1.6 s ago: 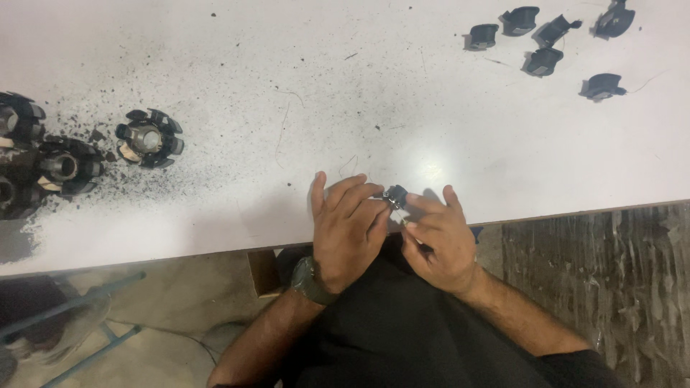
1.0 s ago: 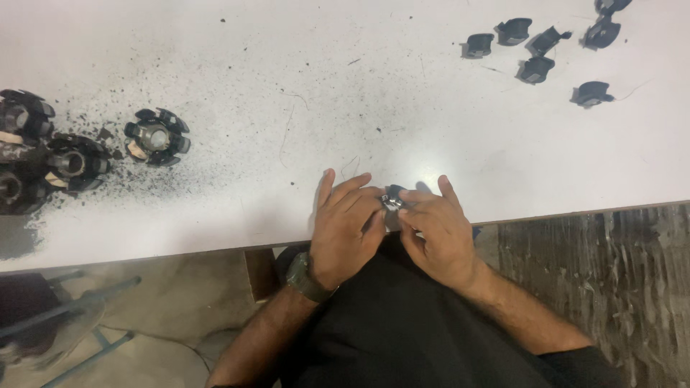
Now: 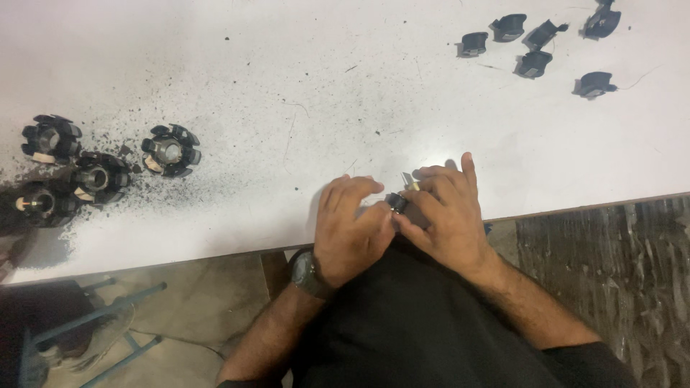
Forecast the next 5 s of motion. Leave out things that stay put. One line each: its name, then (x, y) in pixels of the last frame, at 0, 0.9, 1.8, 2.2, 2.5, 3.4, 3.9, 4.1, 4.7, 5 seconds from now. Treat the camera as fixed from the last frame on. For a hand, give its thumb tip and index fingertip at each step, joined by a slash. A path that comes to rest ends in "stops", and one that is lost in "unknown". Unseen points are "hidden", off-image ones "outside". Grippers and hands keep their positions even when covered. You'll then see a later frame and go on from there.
small black plastic bobbin: (396, 203) (395, 204) (397, 210) (489, 91) hidden hidden hidden hidden hidden hidden
small blade with taped handle: (412, 184) (411, 184) (414, 226) (531, 114) (480, 91) (394, 218) (467, 185) (460, 190) (424, 218) (419, 218)
black round stator core: (171, 150) (171, 150) (171, 150) (171, 150) (171, 150) (198, 146) (378, 191) (382, 194) (386, 203) (386, 202)
left hand: (384, 218)/(382, 213) (374, 213)/(373, 208) (380, 222)/(376, 221) (359, 187)/(357, 188) (274, 181)/(270, 180) (234, 173)/(150, 138) (385, 224)/(364, 152) (405, 244)/(399, 192) (389, 209)/(386, 194) (389, 208)/(386, 198)
right hand: (397, 217)/(406, 194) (400, 218)/(406, 198) (410, 230)/(408, 219) (512, 130)/(523, 112) (475, 89)/(476, 71) (392, 224)/(394, 223) (464, 194)/(481, 183) (458, 200)/(475, 184) (413, 215)/(418, 206) (408, 213)/(411, 203)

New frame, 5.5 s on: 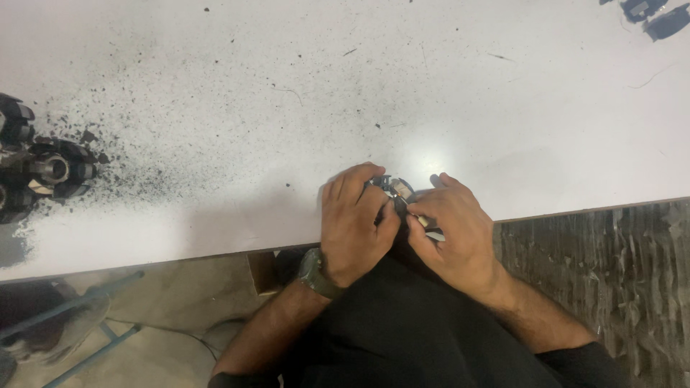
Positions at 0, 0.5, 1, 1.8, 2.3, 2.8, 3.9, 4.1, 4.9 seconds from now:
small blade with taped handle: (420, 219) (415, 221) (425, 210) (424, 225) (419, 223) (424, 218) (509, 161) (508, 173) (432, 204)
black round stator core: (384, 203) (387, 201) (384, 205) (386, 208) (389, 210) (390, 209) (599, 31) stops
black round stator core: (60, 169) (60, 169) (60, 169) (60, 169) (60, 169) (60, 169) (132, 165) (216, 191) (380, 204)
left hand: (389, 204)/(383, 196) (387, 204)/(384, 194) (379, 195)/(379, 182) (378, 199)/(380, 188) (379, 204)/(378, 196) (374, 209)/(375, 199) (176, 164)/(66, 130) (260, 190)/(155, 145) (398, 225)/(370, 196)
right hand: (410, 218)/(414, 207) (409, 217)/(409, 208) (416, 205)/(422, 197) (410, 214)/(416, 210) (405, 217)/(409, 209) (410, 215)/(415, 208) (504, 163)/(520, 160) (504, 175)/(520, 171) (427, 207)/(438, 197)

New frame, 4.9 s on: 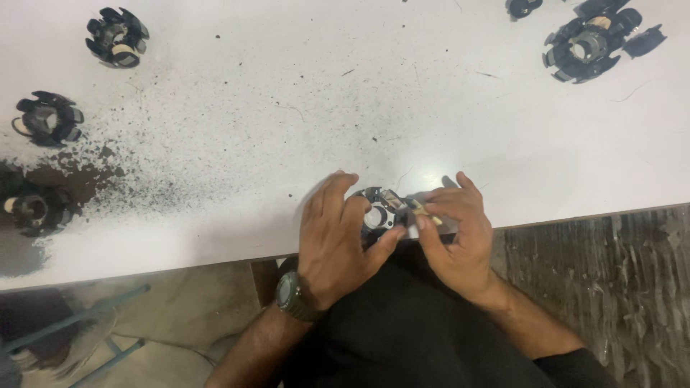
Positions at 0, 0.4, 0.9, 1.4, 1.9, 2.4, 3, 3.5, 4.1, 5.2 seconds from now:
small blade with taped handle: (426, 213) (414, 218) (414, 230) (410, 232) (411, 232) (419, 227) (414, 219) (415, 216) (415, 233) (512, 156)
black round stator core: (376, 214) (373, 217) (378, 217) (377, 217) (376, 215) (375, 218) (376, 218) (376, 218) (384, 222) (464, 140)
left hand: (393, 234)/(366, 206) (350, 236)/(341, 230) (383, 220)/(377, 205) (384, 222)/(381, 212) (379, 215)/(374, 209) (370, 214)/(361, 193) (364, 211)/(367, 206) (368, 213)/(369, 205) (372, 213)/(372, 203) (251, 119)/(187, 67)
right hand: (421, 216)/(431, 206) (404, 216)/(410, 206) (404, 226)/(411, 219) (400, 227)/(403, 218) (401, 227)/(404, 219) (408, 223)/(414, 216) (404, 216)/(409, 208) (403, 213)/(406, 206) (401, 225)/(406, 220) (489, 157)/(499, 156)

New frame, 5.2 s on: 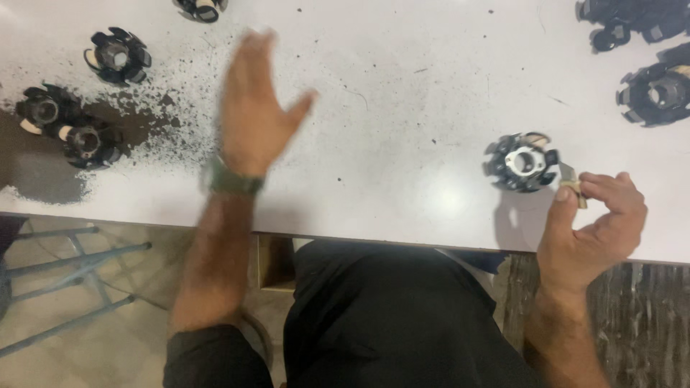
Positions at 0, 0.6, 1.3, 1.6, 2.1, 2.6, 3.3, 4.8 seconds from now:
small blade with taped handle: (574, 188) (541, 185) (452, 218) (440, 220) (434, 221) (438, 225) (450, 219) (431, 228)
black round stator core: (522, 163) (596, 106) stops
black round stator core: (201, 4) (277, 50) (407, 205) (404, 206) (405, 207) (406, 208) (407, 211) (408, 216)
left hand: (316, 100)/(271, 36) (316, 82)/outside (414, 220)/(415, 198) (408, 209)/(407, 197) (408, 217)/(409, 207) (409, 207)/(405, 201) (398, 205)/(394, 183) (396, 211)/(392, 204)
right hand: (548, 184)/(561, 185) (537, 189)/(554, 189) (448, 221)/(460, 210) (429, 218)/(438, 209) (427, 221)/(432, 208) (426, 221)/(433, 211) (436, 216)/(446, 207) (420, 222)/(426, 213)

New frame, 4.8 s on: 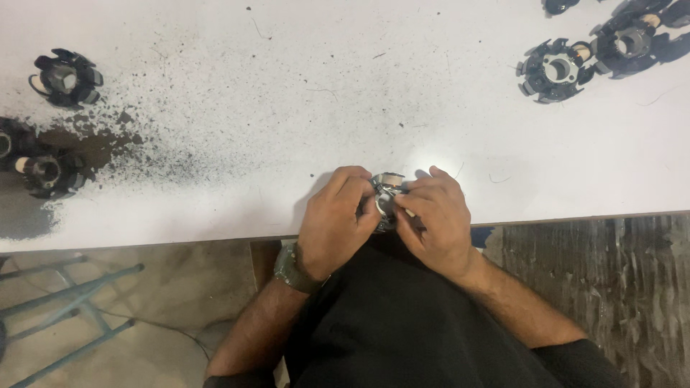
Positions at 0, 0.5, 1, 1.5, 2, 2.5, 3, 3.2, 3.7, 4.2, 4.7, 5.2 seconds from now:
small blade with taped handle: (408, 211) (456, 174) (532, 137) (530, 172) (407, 198) (400, 205) (400, 202) (399, 202) (399, 204) (397, 204) (400, 205) (394, 205)
black round stator core: (384, 202) (425, 175) (505, 137) stops
black round stator core: (66, 79) (66, 79) (166, 81) (373, 192) (369, 192) stops
left hand: (372, 198)/(367, 192) (299, 154)/(279, 129) (208, 100)/(131, 38) (378, 236)/(395, 175) (375, 195)/(366, 179) (371, 201)/(367, 189) (374, 193)/(367, 187) (367, 196)/(363, 187) (371, 199)/(367, 183) (373, 201)/(369, 191) (372, 191)/(365, 191) (367, 192)/(358, 190)
right hand: (397, 206)/(400, 196) (449, 173)/(453, 167) (530, 141)/(538, 140) (517, 170)/(534, 162) (395, 197)/(398, 184) (390, 206)/(391, 190) (392, 202)/(392, 188) (392, 201)/(392, 188) (390, 202)/(391, 189) (390, 203)/(389, 190) (391, 203)/(393, 191) (390, 202)/(387, 194)

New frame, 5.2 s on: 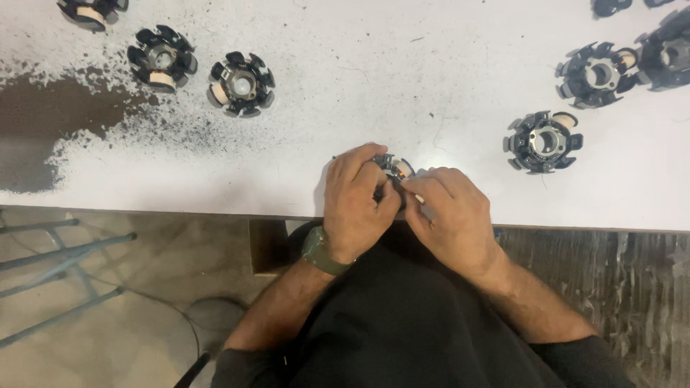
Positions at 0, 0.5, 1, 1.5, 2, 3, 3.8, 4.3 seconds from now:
small blade with taped handle: (416, 197) (425, 183) (427, 182) (428, 193) (426, 192) (422, 202) (521, 162) (558, 157)
black round stator core: (386, 183) (387, 183) (388, 186) (391, 188) (393, 190) (394, 191) (499, 161) (531, 156)
black round stator core: (241, 84) (241, 84) (241, 84) (241, 84) (241, 84) (241, 84) (242, 81) (397, 180)
left hand: (388, 181)/(380, 178) (387, 177)/(379, 164) (377, 175)/(379, 166) (382, 177)/(385, 163) (379, 192)/(385, 177) (380, 187)/(376, 183) (292, 88)/(201, 36) (403, 212)/(407, 132)
right hand: (412, 194)/(412, 185) (418, 181)/(424, 169) (417, 180)/(423, 168) (415, 189)/(421, 179) (413, 189)/(420, 178) (407, 196)/(415, 185) (511, 160)/(520, 155) (547, 156)/(561, 151)

